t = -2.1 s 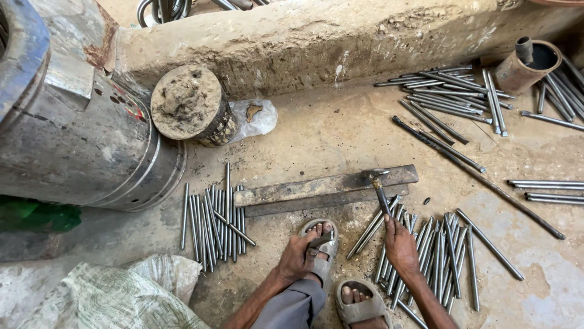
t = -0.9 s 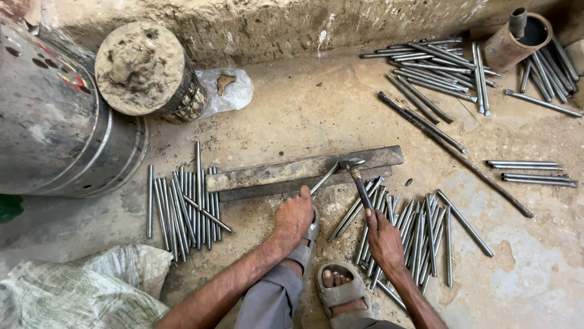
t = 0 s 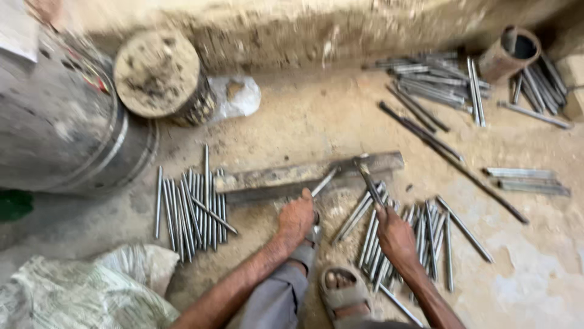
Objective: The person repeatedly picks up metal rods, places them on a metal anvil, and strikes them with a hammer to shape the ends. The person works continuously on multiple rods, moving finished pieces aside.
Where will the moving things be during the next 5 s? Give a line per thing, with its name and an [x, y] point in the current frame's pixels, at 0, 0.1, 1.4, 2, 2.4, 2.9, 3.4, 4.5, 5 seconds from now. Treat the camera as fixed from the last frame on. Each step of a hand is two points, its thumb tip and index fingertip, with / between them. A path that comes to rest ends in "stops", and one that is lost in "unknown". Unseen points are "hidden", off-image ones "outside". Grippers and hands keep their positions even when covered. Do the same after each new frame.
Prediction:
hammer: [369, 181] [380, 174] [363, 173] [365, 189] [363, 188] [367, 186] [392, 185] [377, 199] [363, 182]
steel rod: [322, 184] [325, 183] [322, 183] [314, 214] [316, 198] [325, 178] stops
left hand: [308, 204]/[305, 202] [307, 203]/[305, 200] [306, 201]/[303, 198] [310, 227]/[312, 214] [311, 207]/[306, 204] [311, 192]/[306, 185] [311, 193]/[306, 191] [311, 191]/[304, 179] [309, 193]/[301, 190]
right hand: [380, 209]/[383, 210] [389, 207]/[390, 208] [375, 198]/[376, 210] [378, 216]/[379, 217] [374, 216]/[379, 215] [378, 213]/[376, 219] [390, 212]/[382, 209] [387, 227]/[379, 245] [379, 207]/[379, 209]

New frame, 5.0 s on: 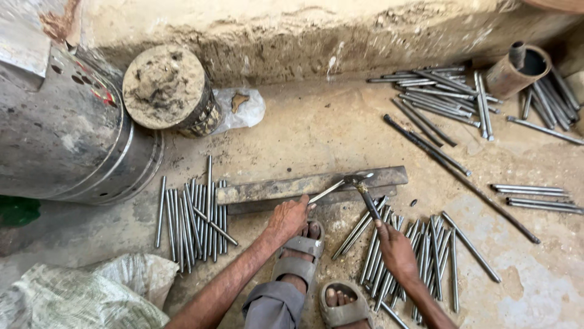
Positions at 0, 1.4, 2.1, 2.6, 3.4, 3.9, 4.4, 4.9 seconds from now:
hammer: [367, 196] [436, 234] [400, 241] [392, 241] [384, 242] [379, 244] [388, 222] [378, 186]
steel rod: [325, 192] [374, 279] [376, 268] stops
steel rod: [216, 227] [216, 227] [213, 228] [228, 221] [318, 191] [323, 197] [325, 194] [323, 188]
left hand: [311, 206]/[303, 204] [381, 272]/[376, 270] [211, 229]/[219, 220] [229, 220]/[218, 211] [303, 199]/[300, 193] [300, 210]/[306, 206] [305, 207]/[302, 202] [301, 200]/[299, 196]
right hand: [382, 223]/[383, 225] [432, 268]/[422, 281] [402, 260]/[391, 266] [399, 260]/[388, 263] [394, 272]/[382, 285] [391, 268]/[379, 287] [397, 255]/[391, 263] [393, 221]/[394, 218]

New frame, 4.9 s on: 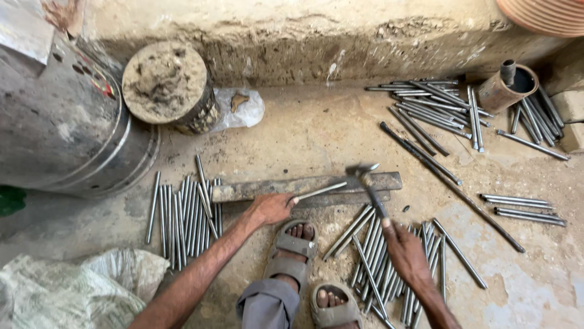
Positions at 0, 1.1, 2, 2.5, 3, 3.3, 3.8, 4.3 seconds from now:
hammer: [371, 192] [383, 197] [424, 186] [427, 172] [405, 185] [363, 199] [380, 203] [357, 199]
left hand: [295, 203]/[293, 199] [298, 204]/[294, 202] [298, 210]/[289, 210] [297, 210]/[291, 209] [294, 209]/[288, 210] [294, 210]/[285, 210] [297, 215]/[293, 200] [293, 211]/[287, 210]
right hand: [386, 227]/[386, 224] [389, 220]/[384, 229] [412, 228]/[399, 232] [425, 221]/[411, 231] [404, 230]/[393, 235] [375, 226]/[376, 234] [388, 231]/[384, 245] [370, 226]/[374, 229]

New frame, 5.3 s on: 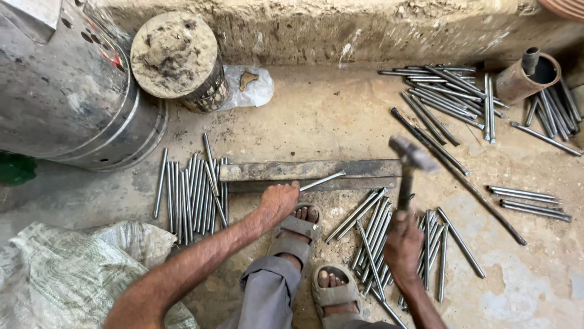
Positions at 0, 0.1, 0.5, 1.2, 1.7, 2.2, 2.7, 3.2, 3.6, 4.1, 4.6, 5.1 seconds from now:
hammer: [406, 179] [364, 189] [376, 190] [373, 194] [377, 197] [380, 191] [393, 183] [401, 187] [385, 197] [394, 197] [381, 200] [390, 205]
steel rod: [319, 182] [316, 183] [319, 184] [322, 217] [337, 191] [337, 185] stops
left hand: [293, 192]/[289, 191] [292, 191]/[289, 187] [302, 197]/[293, 196] [317, 219]/[309, 218] [324, 203]/[319, 197] [321, 194]/[319, 208] [322, 191]/[317, 201] [320, 191]/[315, 200] [319, 192]/[316, 198] [317, 192]/[312, 187] [315, 200]/[308, 196] [313, 199]/[307, 196]
right hand: [402, 215]/[396, 207] [378, 218]/[376, 226] [386, 219]/[383, 225] [380, 223]/[383, 224] [381, 222]/[373, 236] [390, 224]/[384, 227] [402, 219]/[393, 228] [404, 225]/[392, 233] [393, 229]/[388, 225] [401, 233]/[393, 251] [386, 232]/[380, 237] [390, 229]/[382, 233]

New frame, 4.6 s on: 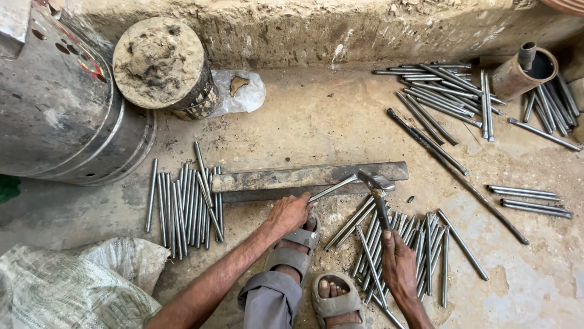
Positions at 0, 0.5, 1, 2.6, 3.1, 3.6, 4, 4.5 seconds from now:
hammer: [380, 203] [389, 207] [373, 194] hidden hidden hidden [383, 246] [414, 253]
steel rod: [203, 173] [203, 173] [203, 173] [203, 173] [203, 173] [232, 209] stops
left hand: [312, 205]/[305, 201] [310, 205]/[304, 201] [312, 204]/[305, 201] [216, 193]/[196, 187] [214, 201]/[199, 209] [216, 202]/[207, 180] [218, 208]/[213, 187] [202, 198]/[210, 186]

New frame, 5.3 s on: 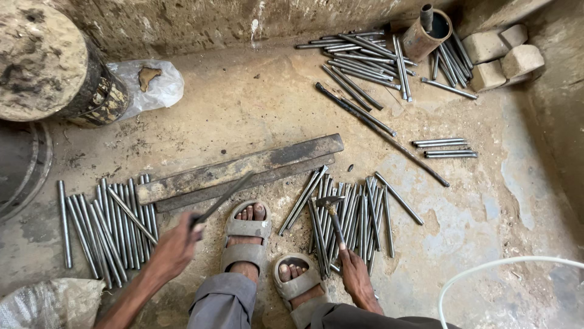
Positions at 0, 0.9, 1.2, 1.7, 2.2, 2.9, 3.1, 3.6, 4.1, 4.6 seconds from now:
hammer: [335, 221] [305, 173] [312, 153] [318, 154] [323, 146] [321, 164] [345, 155] [312, 161] [355, 133] [363, 126]
steel rod: [224, 198] [260, 170] [263, 167] [262, 168] [262, 167] [262, 172] [262, 176] [260, 172] [260, 167] [259, 167]
left hand: [197, 231]/[198, 221] [239, 188]/[235, 187] [239, 187]/[235, 183] [240, 189]/[234, 190] [241, 187]/[234, 187] [243, 192]/[237, 180] [243, 194]/[235, 182] [238, 194]/[231, 191] [239, 188]/[231, 188] [238, 189]/[229, 187]
right hand: [344, 245]/[336, 256] [320, 199]/[322, 202] [333, 191]/[331, 188] [332, 186]/[333, 190] [336, 175]/[336, 178] [332, 190]/[336, 193] [349, 191]/[344, 202] [325, 192]/[323, 197] [350, 180]/[341, 186] [364, 177]/[354, 187]

